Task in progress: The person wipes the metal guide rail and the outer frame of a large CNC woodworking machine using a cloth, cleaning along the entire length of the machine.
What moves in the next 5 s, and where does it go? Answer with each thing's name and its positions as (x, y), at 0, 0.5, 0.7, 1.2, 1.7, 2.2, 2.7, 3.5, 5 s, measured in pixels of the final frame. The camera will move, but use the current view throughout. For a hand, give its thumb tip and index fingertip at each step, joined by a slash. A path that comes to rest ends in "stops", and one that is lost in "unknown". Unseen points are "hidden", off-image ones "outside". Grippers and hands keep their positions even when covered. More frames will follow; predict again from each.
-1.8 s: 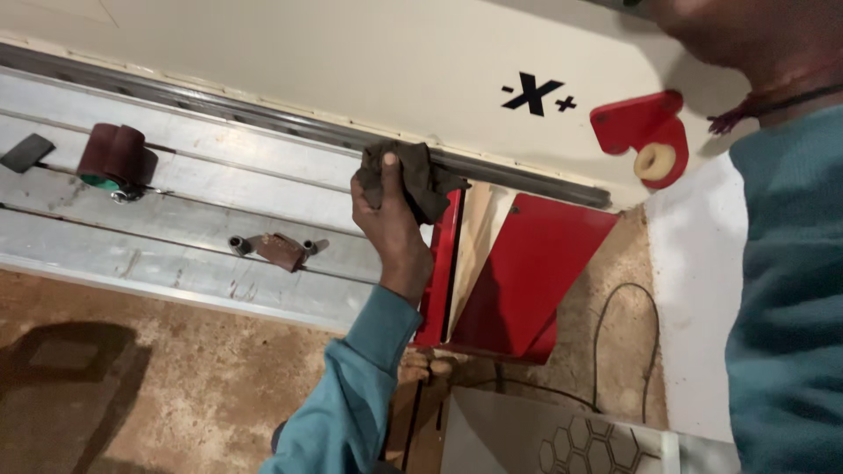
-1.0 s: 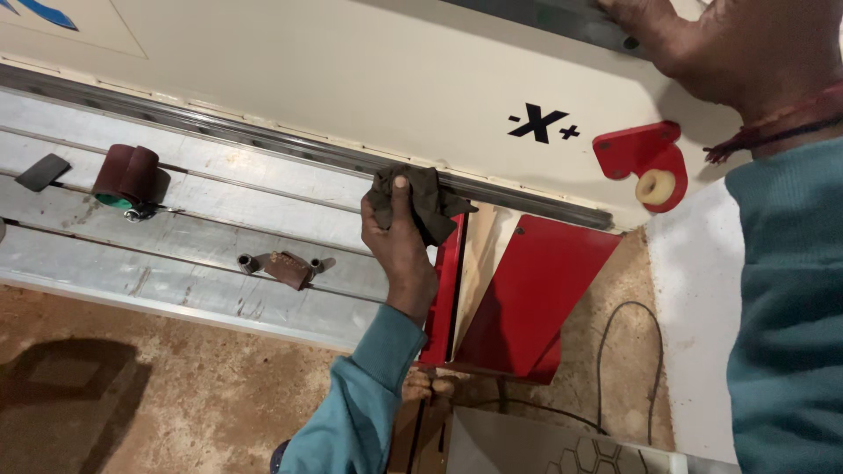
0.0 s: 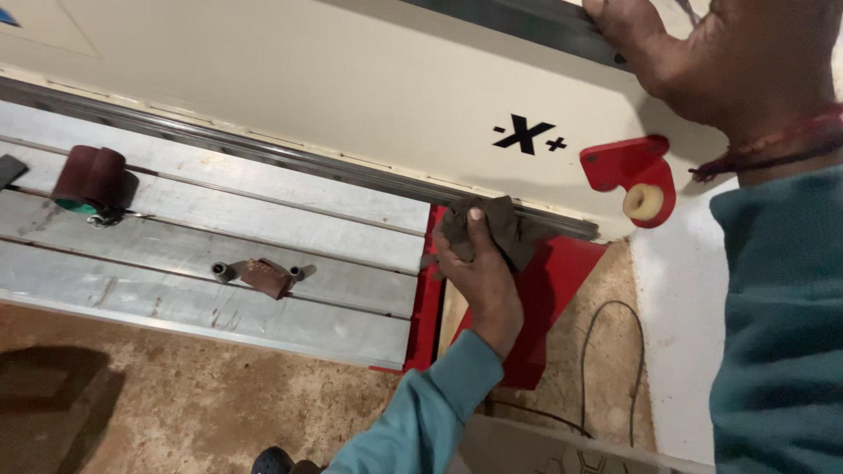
dark olive cloth: (490, 229) (625, 264) (609, 283) (384, 200) (523, 247) (472, 289) (422, 286) stops
small brown sandpaper piece: (265, 276) (265, 276) (265, 276) (265, 276) (265, 276) (265, 276) (265, 276) (238, 285) (380, 136)
left hand: (474, 211)/(468, 203) (636, 239)/(619, 224) (583, 268)/(590, 255) (381, 174)/(359, 175) (543, 219)/(498, 235) (471, 266)/(454, 253) (360, 236)/(329, 199) (268, 252)/(271, 259) (160, 92)/(209, 81)
right hand: (625, 32)/(643, 8) (613, 12)/outside (617, 0)/outside (645, 2)/outside outside (372, 173)/(379, 163) (322, 329)/(328, 315) (373, 260)/(379, 231) (423, 178)/(426, 148)

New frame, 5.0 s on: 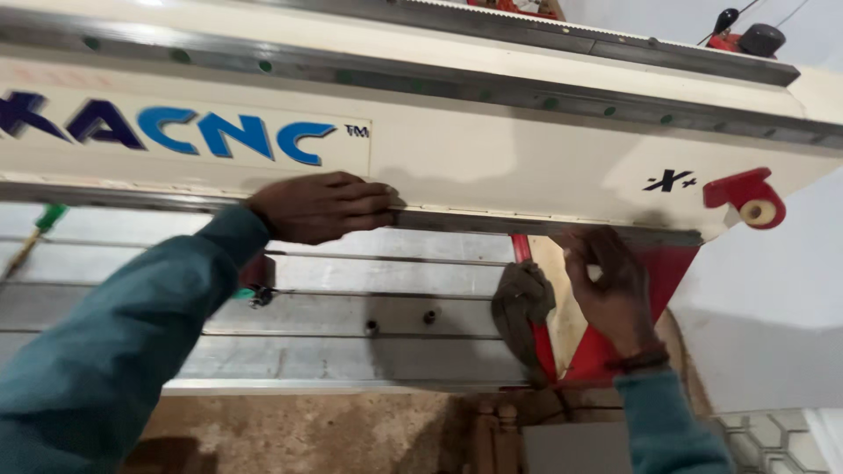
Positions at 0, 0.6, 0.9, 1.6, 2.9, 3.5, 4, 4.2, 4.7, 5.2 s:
small brown sandpaper piece: (569, 240) (499, 236) (487, 255) (404, 237) (453, 237) (448, 241) (437, 234) (386, 215) (432, 217) (477, 227)
left hand: (358, 222)/(394, 209) (340, 199)/(306, 174) (232, 161)/(198, 174) (246, 173)/(195, 182) (251, 168)/(196, 172) (251, 165)/(195, 169) (258, 163)/(203, 165) (263, 162)/(206, 163) (265, 162)/(211, 165) (270, 164)/(213, 167)
right hand: (569, 252)/(566, 233) (507, 243)/(501, 229) (490, 250)/(489, 242) (427, 232)/(427, 229) (459, 236)/(461, 230) (456, 240)/(458, 237) (449, 235)/(450, 229) (410, 225)/(403, 215) (443, 224)/(439, 222) (472, 230)/(471, 226)

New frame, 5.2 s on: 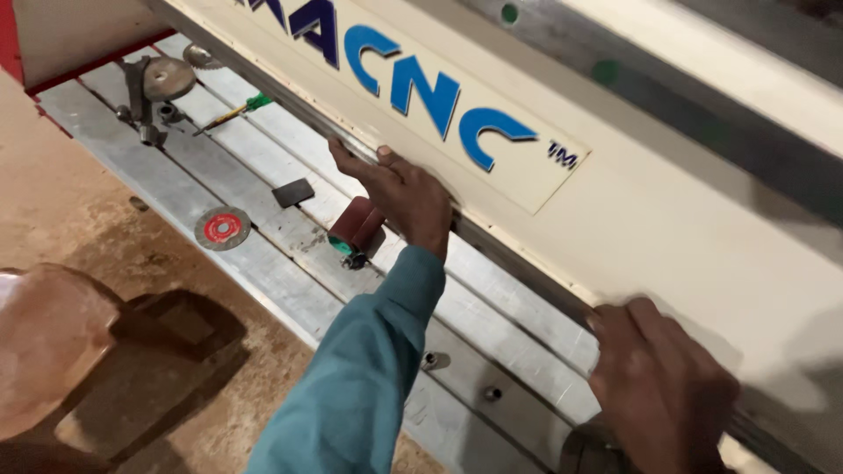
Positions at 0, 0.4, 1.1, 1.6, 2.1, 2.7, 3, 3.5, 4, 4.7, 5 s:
small brown sandpaper piece: (595, 317) (538, 277) (614, 331) (541, 276) (584, 297) (635, 322) (668, 338) hidden hidden hidden (663, 322)
left hand: (381, 152)/(328, 138) (383, 152)/(330, 136) (381, 154)/(330, 139) (375, 150)/(324, 131) (385, 155)/(334, 137) (378, 156)/(327, 138) (361, 150)/(312, 134) (376, 156)/(330, 134) stops
right hand: (588, 312)/(589, 307) (558, 299)/(543, 285) (611, 330)/(607, 324) (558, 298)/(550, 280) (513, 266)/(506, 248) (507, 268)/(500, 242) (662, 341)/(657, 332) (623, 328)/(618, 306) (530, 279)/(526, 248) (544, 272)/(536, 247) (663, 346)/(656, 324)

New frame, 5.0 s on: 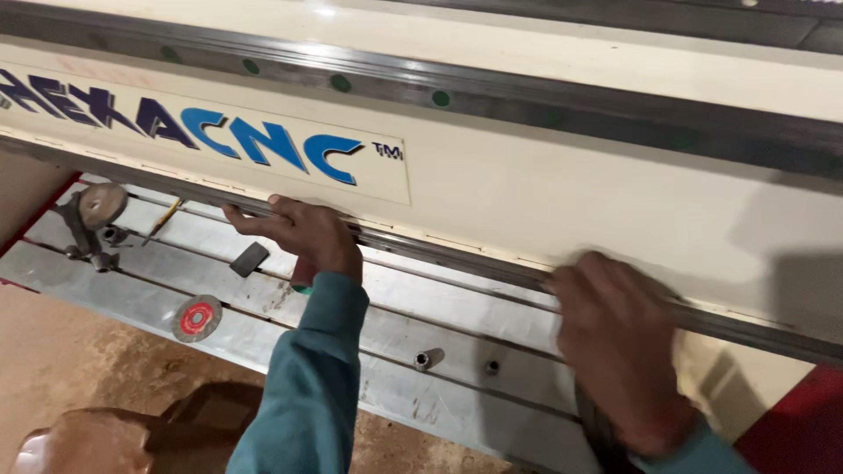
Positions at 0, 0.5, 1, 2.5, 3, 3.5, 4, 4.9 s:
small brown sandpaper piece: (552, 279) (568, 293) hidden (511, 332) (521, 330) (529, 328) (436, 300) (433, 298)
left hand: (272, 204)/(223, 206) (279, 207)/(232, 205) (281, 206)/(233, 202) (273, 207)/(224, 220) (280, 208)/(269, 211) (277, 201)/(274, 203) (268, 214)/(234, 224) (262, 214)/(212, 224)
right hand: (559, 300)/(545, 283) (567, 325)/(555, 303) (451, 277)/(435, 255) (515, 329)/(507, 319) (517, 330)/(519, 323) (528, 329)/(527, 319) (452, 309)/(449, 305) (440, 305)/(434, 294)

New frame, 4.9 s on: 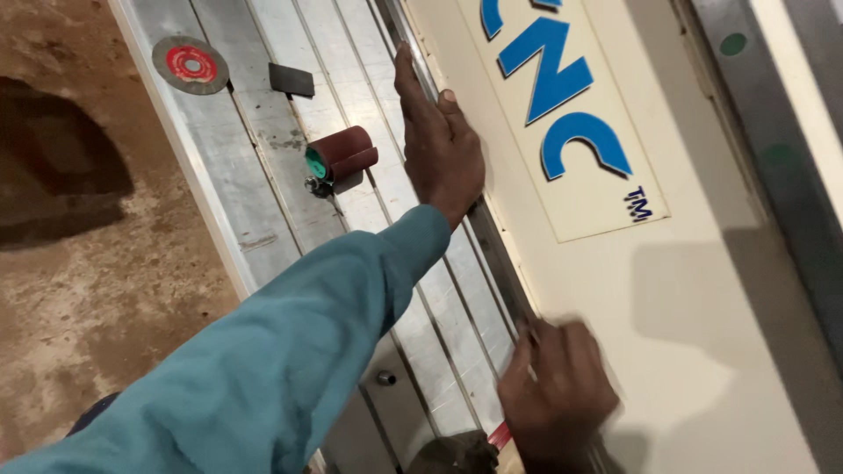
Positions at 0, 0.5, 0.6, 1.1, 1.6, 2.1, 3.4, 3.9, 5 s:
small brown sandpaper piece: (528, 328) (534, 324) (511, 269) (513, 289) (519, 297) (525, 317) (497, 242) (492, 236) (526, 335)
left hand: (447, 95)/(405, 47) (443, 90)/(399, 46) (442, 89)/(399, 46) (445, 92)/(403, 47) (441, 84)/(402, 39) (445, 88)/(405, 43) (459, 102)/(418, 48) (460, 106)/(418, 57) (461, 115)/(420, 61)
right hand: (529, 339)/(534, 327) (533, 331)/(536, 319) (508, 278)/(513, 271) (509, 292)/(514, 285) (514, 297)/(519, 296) (522, 317)/(527, 312) (505, 271)/(511, 270) (498, 265)/(507, 263) (504, 293)/(513, 285)

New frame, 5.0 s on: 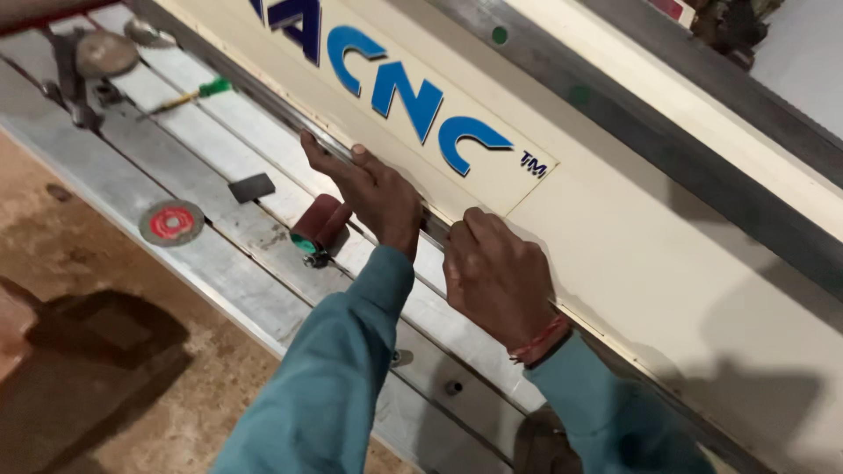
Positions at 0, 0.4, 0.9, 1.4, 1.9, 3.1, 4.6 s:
small brown sandpaper piece: (511, 286) (539, 308) (573, 387) (583, 394) (452, 354) (486, 385) (454, 424)
left hand: (357, 148)/(304, 130) (363, 156)/(311, 138) (352, 164)/(298, 150) (484, 339)/(475, 313) (439, 356)/(459, 337) (473, 354)/(486, 354) (445, 405)/(442, 364)
right hand: (470, 264)/(472, 254) (540, 319)/(543, 315) (558, 375)/(550, 368) (561, 393)/(573, 384) (499, 362)/(482, 326) (537, 393)/(536, 377) (568, 412)/(589, 380)

